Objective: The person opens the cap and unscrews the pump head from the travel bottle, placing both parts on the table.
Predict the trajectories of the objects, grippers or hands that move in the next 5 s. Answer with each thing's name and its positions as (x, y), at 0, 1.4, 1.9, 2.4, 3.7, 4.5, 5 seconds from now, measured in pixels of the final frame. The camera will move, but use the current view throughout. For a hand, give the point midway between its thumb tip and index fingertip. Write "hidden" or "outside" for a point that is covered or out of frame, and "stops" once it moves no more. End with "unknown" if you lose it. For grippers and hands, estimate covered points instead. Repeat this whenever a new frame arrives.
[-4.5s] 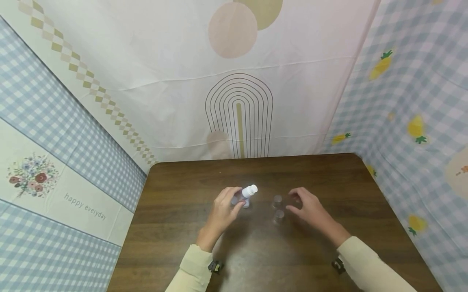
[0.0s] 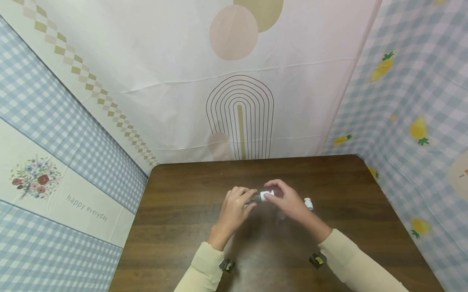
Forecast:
white pump head: (267, 195) (267, 197) (269, 196) (268, 196) (270, 197) (275, 195) (290, 193)
right hand: (266, 191) (268, 194) (267, 196) (267, 193) (269, 195) (273, 196) (288, 194)

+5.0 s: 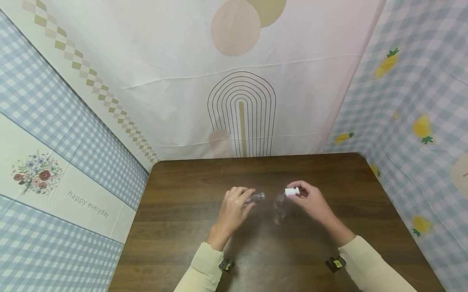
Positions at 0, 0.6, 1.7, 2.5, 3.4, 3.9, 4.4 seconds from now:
clear travel bottle: (253, 198) (250, 198) (247, 198) (246, 198) (241, 206) (244, 211) (247, 211)
white pump head: (292, 191) (312, 192) (314, 214) stops
left hand: (257, 197) (253, 197) (251, 197) (250, 198) (246, 203) (248, 210) (250, 212)
right hand: (290, 192) (310, 191) (316, 212) (315, 212) (319, 208) (322, 200) (322, 200)

